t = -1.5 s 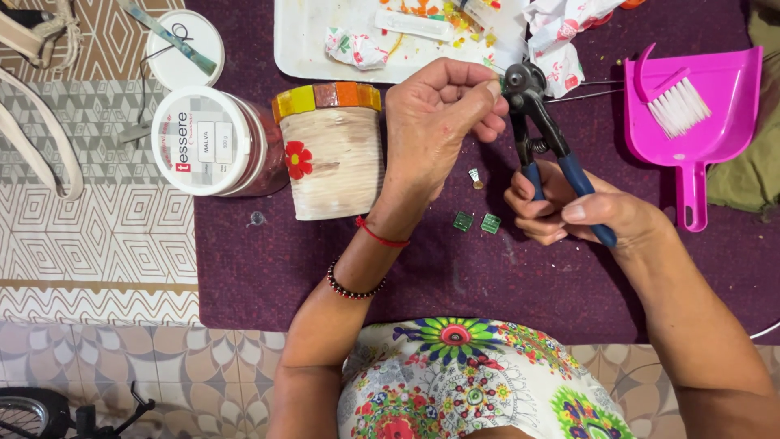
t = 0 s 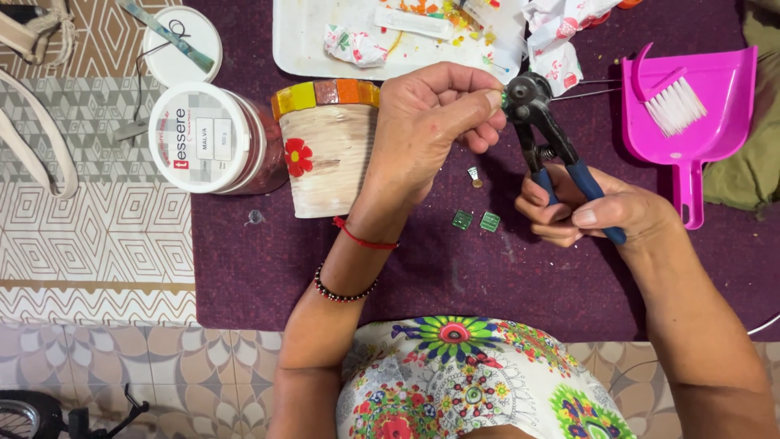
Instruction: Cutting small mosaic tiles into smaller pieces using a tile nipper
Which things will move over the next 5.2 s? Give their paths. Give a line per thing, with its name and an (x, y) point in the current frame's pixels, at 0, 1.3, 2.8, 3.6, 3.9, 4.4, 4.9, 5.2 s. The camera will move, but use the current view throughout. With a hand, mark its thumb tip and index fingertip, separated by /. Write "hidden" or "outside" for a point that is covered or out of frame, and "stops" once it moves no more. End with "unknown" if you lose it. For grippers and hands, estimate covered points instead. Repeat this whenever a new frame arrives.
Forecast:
tile nipper with blue handles: (548, 141) (561, 129) (585, 121) (578, 127) (575, 128) (576, 126) (552, 104) (554, 94)
small green tile fragment: (502, 98) (496, 79) (466, 179) (465, 178) (465, 178) (464, 177) (508, 47) (490, 30)
left hand: (497, 98)/(499, 91) (492, 87)/(495, 74) (456, 184)/(466, 176) (456, 184)/(461, 144) (460, 190)/(457, 144) (464, 188)/(466, 165) (509, 59)/(500, 42) (481, 41)/(483, 31)
right hand: (583, 223)/(551, 205) (607, 214)/(548, 195) (614, 216)/(554, 178) (607, 216)/(551, 182) (606, 220)/(549, 184) (604, 216)/(548, 183) (569, 194)/(525, 161) (568, 191)/(527, 153)

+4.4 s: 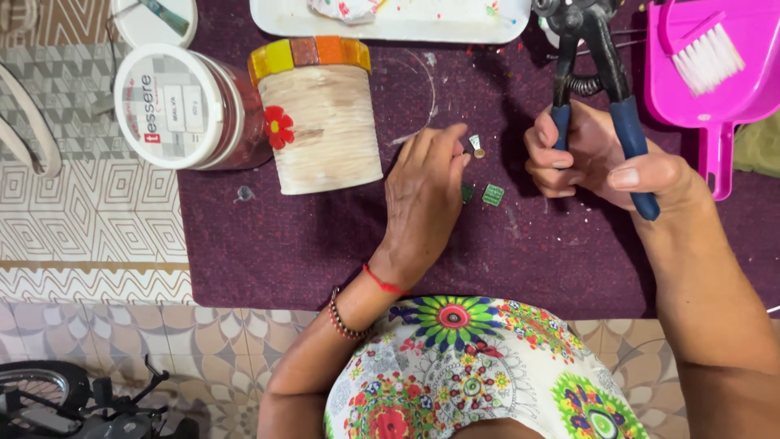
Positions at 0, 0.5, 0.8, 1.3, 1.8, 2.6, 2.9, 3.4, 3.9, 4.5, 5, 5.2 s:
tile nipper with blue handles: (590, 79) (562, 54) (564, 40) (543, 60) (538, 61) (558, 50) (567, 57) (553, 82) (546, 75) (542, 76) (549, 74) (551, 79)
small green tile fragment: (464, 144) outside outside outside outside outside outside outside outside outside outside outside
left hand: (464, 156)/(466, 130) outside outside outside outside outside outside (492, 14)/outside (484, 7)/outside (489, 3)/outside (488, 5)/outside (494, 14)/outside
right hand: (617, 184)/(555, 147) (578, 160)/(530, 123) (577, 155)/(532, 113) (571, 166)/(531, 133) (560, 158)/(532, 135) (586, 145)/(544, 131) (606, 168)/(542, 140) (586, 189)/(533, 153) (570, 182)/(537, 152) (568, 180)/(533, 150) (559, 170)/(543, 150) (580, 179)/(538, 153)

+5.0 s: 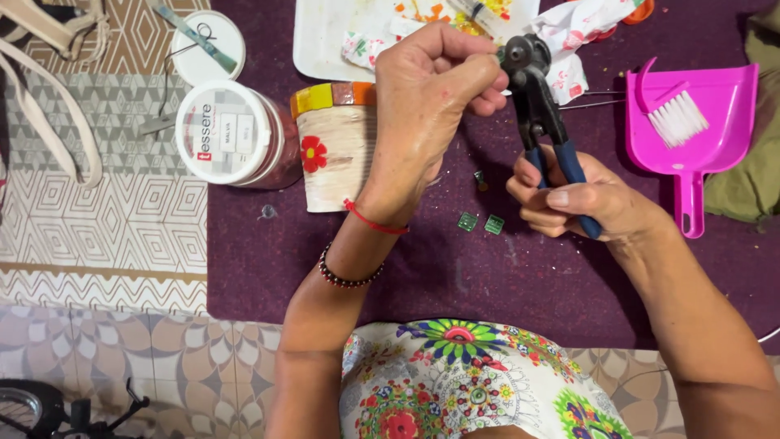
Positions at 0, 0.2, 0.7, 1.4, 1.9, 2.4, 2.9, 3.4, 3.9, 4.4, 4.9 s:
tile nipper with blue handles: (544, 124) (545, 128) (546, 130) (543, 127) (543, 127) (542, 127) (547, 119) (594, 110) (575, 144) (567, 148) (563, 150)
small green tile fragment: (500, 52) (503, 58) (507, 58) (506, 57) (505, 58) (505, 56) (507, 55) (495, 147) (472, 178) stops
left hand: (495, 68)/(496, 52) (500, 75)/(501, 58) (496, 78)/(502, 58) (502, 74)/(503, 54) (502, 74)/(501, 57) (500, 72)/(501, 58) (505, 64)/(504, 53) (488, 154)/(487, 147) (458, 187)/(470, 182) (461, 183)/(468, 175) (466, 186)/(468, 165)
right hand: (552, 202)/(539, 186) (570, 209)/(535, 188) (566, 216)/(535, 189) (559, 212)/(530, 188) (556, 210)/(532, 189) (552, 211)/(531, 188) (560, 199)/(534, 182) (597, 198)/(563, 169) (571, 222)/(548, 190) (564, 228)/(547, 194) (563, 229)/(542, 194)

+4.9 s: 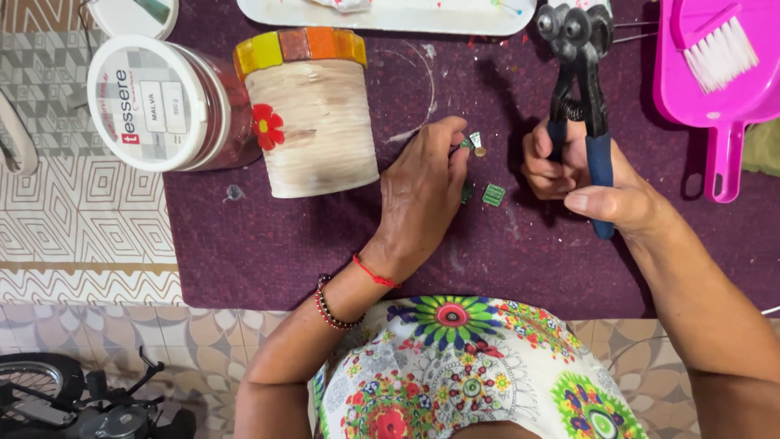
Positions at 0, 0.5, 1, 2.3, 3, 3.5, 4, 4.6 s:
tile nipper with blue handles: (579, 105) (579, 104) (581, 103) (586, 102) (548, 122) (545, 117) (547, 114) (566, 109)
green ribbed square mosaic tile: (467, 193) (467, 193) (467, 193) (512, 58) (498, 49) (495, 48) (500, 49) (506, 43)
left hand: (461, 150)/(462, 126) (459, 149)/(459, 123) (457, 154)/(460, 130) (511, 75)/(522, 29) (496, 64)/(499, 43) (501, 65)/(489, 47) (496, 64)/(506, 27) (498, 65)/(488, 21)
right hand: (576, 203)/(551, 160) (575, 202)/(549, 159) (581, 202)/(550, 159) (581, 205)/(552, 162) (562, 212)/(537, 182) (558, 202)/(534, 173) (560, 206)/(533, 175) (582, 204)/(539, 169)

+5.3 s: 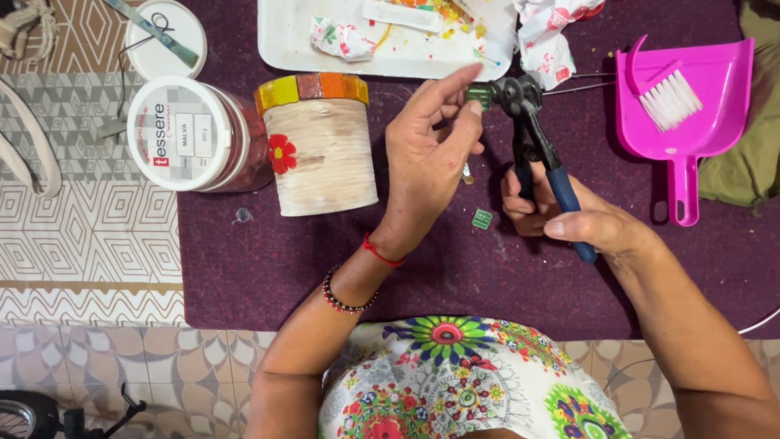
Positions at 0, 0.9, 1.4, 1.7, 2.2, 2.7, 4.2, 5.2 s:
tile nipper with blue handles: (536, 149) (531, 154) (523, 156) (519, 154) (520, 154) (520, 155) (538, 154) (534, 157)
green ribbed square mosaic tile: (480, 95) (487, 92) (478, 102) (471, 102) (471, 100) (473, 103) (489, 107) (479, 116)
left hand: (476, 106)/(479, 65) (483, 102)/(487, 78) (479, 111)/(485, 90) (470, 114)/(482, 91) (472, 110)/(478, 86) (470, 117)/(481, 91) (490, 115)/(496, 99) (481, 125)/(488, 104)
right hand: (552, 232)/(519, 202) (552, 238)/(524, 209) (547, 232)/(521, 208) (541, 229)/(518, 205) (537, 230)/(516, 205) (538, 230)/(522, 206) (533, 205)/(543, 197) (537, 216)/(556, 215)

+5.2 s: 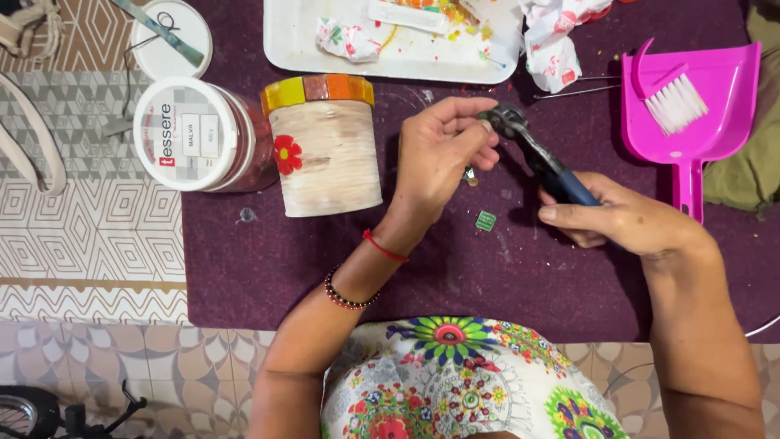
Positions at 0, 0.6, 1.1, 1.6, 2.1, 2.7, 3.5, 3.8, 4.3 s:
tile nipper with blue handles: (540, 159) (559, 153) (613, 136) (560, 148) (537, 159) (532, 162) (528, 167) stops
left hand: (487, 126)/(495, 105) (478, 130)/(495, 95) (479, 104)/(486, 94) (482, 107)/(491, 93) (493, 116)/(493, 107) (489, 117)/(484, 110) (487, 123)/(484, 114) stops
right hand: (542, 218)/(561, 218) (572, 221)/(562, 211) (605, 224)/(577, 188) (570, 231)/(540, 200) (553, 240)/(529, 213) (547, 238)/(528, 217) stops

